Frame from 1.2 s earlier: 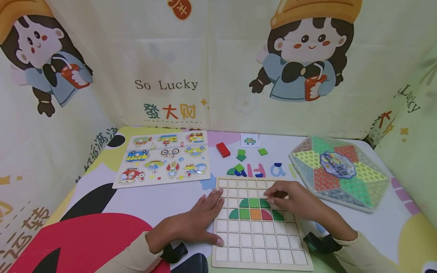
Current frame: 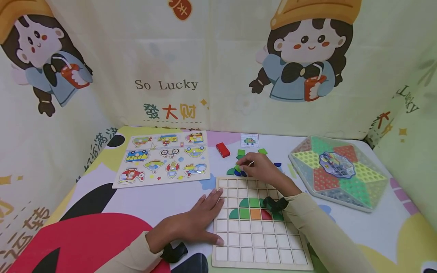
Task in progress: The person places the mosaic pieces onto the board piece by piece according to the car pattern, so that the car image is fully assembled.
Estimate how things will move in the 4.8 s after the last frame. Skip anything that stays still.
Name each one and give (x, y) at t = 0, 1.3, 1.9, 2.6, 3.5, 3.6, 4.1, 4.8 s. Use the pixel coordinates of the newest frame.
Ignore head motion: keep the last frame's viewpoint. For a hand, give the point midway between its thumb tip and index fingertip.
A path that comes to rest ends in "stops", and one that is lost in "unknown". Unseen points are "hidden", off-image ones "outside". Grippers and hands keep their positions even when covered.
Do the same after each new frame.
dark green quarter-circle tile: (231, 171) (229, 170) (231, 168) (237, 160) (235, 178) (234, 181) (231, 200) (233, 220)
right hand: (238, 168) (227, 172) (230, 171) (235, 160) (232, 178) (231, 181) (230, 198) (232, 221)

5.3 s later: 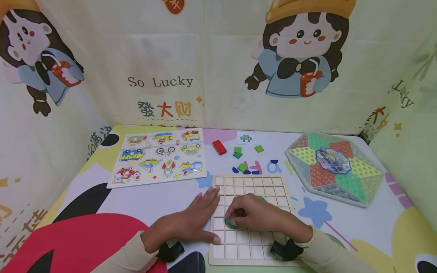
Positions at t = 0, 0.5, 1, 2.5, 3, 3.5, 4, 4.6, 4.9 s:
right hand: (228, 225) (229, 223) (230, 217) (243, 163) (240, 166) (240, 167) (242, 167) (239, 168) (237, 169)

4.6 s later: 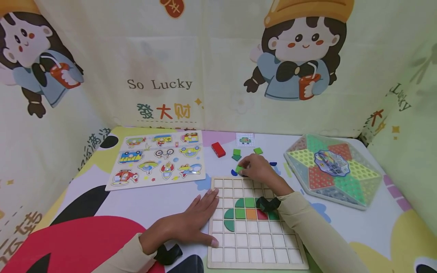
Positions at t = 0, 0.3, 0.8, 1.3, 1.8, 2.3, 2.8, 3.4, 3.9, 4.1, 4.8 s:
light green square tile: (239, 169) (237, 170) (236, 170) (241, 173) (244, 187) (243, 202) (241, 219) (241, 226) stops
right hand: (239, 171) (236, 171) (235, 169) (241, 172) (243, 188) (242, 202) (240, 218) (239, 225) (242, 216) (245, 206) (248, 174)

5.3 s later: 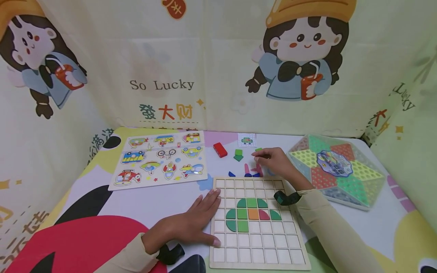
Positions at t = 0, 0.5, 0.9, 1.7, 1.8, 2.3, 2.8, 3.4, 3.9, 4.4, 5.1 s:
light green square tile: (259, 150) (259, 150) (260, 151) (260, 151) (260, 151) (263, 152) (263, 159) (260, 169) (255, 187) (251, 206) (254, 226)
right hand: (255, 158) (262, 146) (261, 147) (259, 152) (259, 153) (263, 152) (264, 160) (260, 168) (256, 189) (251, 206) (253, 229)

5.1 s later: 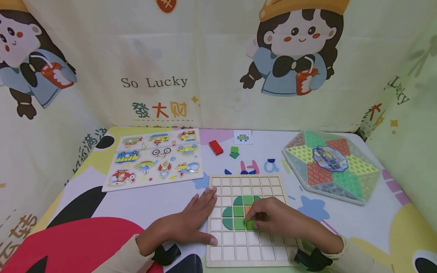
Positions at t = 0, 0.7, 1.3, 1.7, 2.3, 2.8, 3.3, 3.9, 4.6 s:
right hand: (250, 227) (248, 223) (251, 195) (248, 176) (244, 153) (239, 148) (236, 147) (234, 150) (239, 146)

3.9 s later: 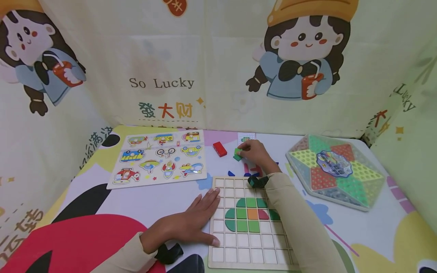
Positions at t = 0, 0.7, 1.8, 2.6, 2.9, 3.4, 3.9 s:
light green square tile: (238, 152) (243, 148) (252, 164) (256, 194) (260, 205) (265, 224) (266, 228)
right hand: (238, 152) (243, 148) (252, 164) (257, 195) (260, 207) (264, 223) (264, 228)

